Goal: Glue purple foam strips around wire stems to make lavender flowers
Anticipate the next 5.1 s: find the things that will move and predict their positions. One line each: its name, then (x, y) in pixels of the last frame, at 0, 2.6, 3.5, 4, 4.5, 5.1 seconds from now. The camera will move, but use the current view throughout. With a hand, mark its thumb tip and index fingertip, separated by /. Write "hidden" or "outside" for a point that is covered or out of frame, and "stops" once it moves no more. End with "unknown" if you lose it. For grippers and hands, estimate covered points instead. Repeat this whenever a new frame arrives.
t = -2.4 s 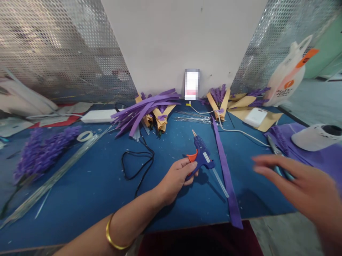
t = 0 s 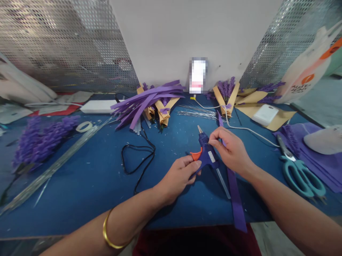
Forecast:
right hand: (212, 139)/(212, 145) (269, 162)/(265, 156) (205, 145)/(207, 148) (226, 122)/(232, 138) (205, 143)/(209, 146) (208, 132)/(220, 148)

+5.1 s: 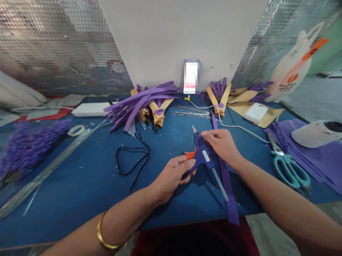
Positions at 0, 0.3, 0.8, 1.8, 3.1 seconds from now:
right hand: (201, 131)/(212, 146) (205, 133)/(205, 137) (198, 137)/(210, 148) (201, 138)/(203, 136) (210, 129)/(211, 131)

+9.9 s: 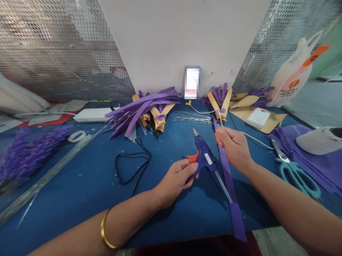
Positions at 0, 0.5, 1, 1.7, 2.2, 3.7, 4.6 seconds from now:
right hand: (216, 130)/(222, 146) (217, 127)/(220, 141) (204, 140)/(205, 143) (209, 134)/(209, 133) (203, 142)/(207, 148) (206, 138)/(206, 143) (206, 136)/(210, 144)

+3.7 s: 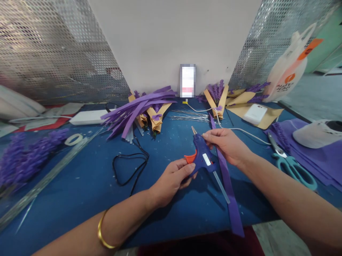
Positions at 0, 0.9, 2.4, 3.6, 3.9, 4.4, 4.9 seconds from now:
blue hot glue gun with orange trigger: (203, 157) (202, 156) (201, 155) (199, 154) (193, 149) (190, 150) (193, 155)
left hand: (197, 164)/(196, 175) (196, 162)/(196, 174) (195, 161)/(196, 174) (194, 160)/(194, 172) (188, 156)/(190, 168) (188, 156)/(189, 166) (190, 158)/(189, 167)
right hand: (201, 136)/(202, 141) (202, 134)/(206, 142) (200, 137)/(202, 135) (206, 132)/(208, 138) (213, 129)/(215, 134) (246, 160)/(265, 173) unknown

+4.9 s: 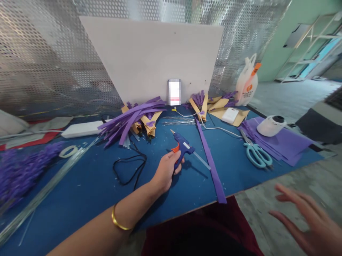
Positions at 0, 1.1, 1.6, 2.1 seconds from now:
blue hot glue gun with orange trigger: (183, 146) (181, 164) stops
long purple foam strip: (209, 156) (211, 166) (216, 143) (223, 116)
left hand: (182, 151)/(182, 159) (208, 137)/(215, 144) (305, 154)/(290, 131) (202, 127)/(206, 127)

